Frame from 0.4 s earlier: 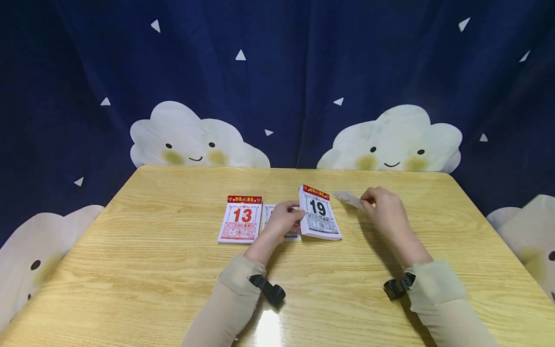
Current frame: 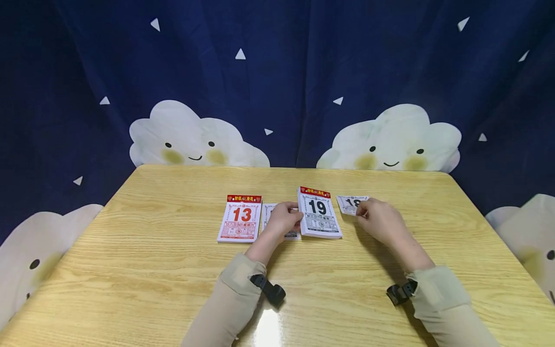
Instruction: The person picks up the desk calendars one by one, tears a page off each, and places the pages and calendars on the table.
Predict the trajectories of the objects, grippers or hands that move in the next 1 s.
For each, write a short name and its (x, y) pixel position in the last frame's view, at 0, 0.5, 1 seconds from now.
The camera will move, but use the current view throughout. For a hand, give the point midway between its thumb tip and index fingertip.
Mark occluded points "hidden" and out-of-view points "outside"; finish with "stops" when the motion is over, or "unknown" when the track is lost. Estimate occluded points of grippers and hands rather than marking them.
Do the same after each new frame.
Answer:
torn calendar page showing 18: (353, 205) (357, 213) (358, 216)
right hand: (361, 217) (359, 229) (354, 229)

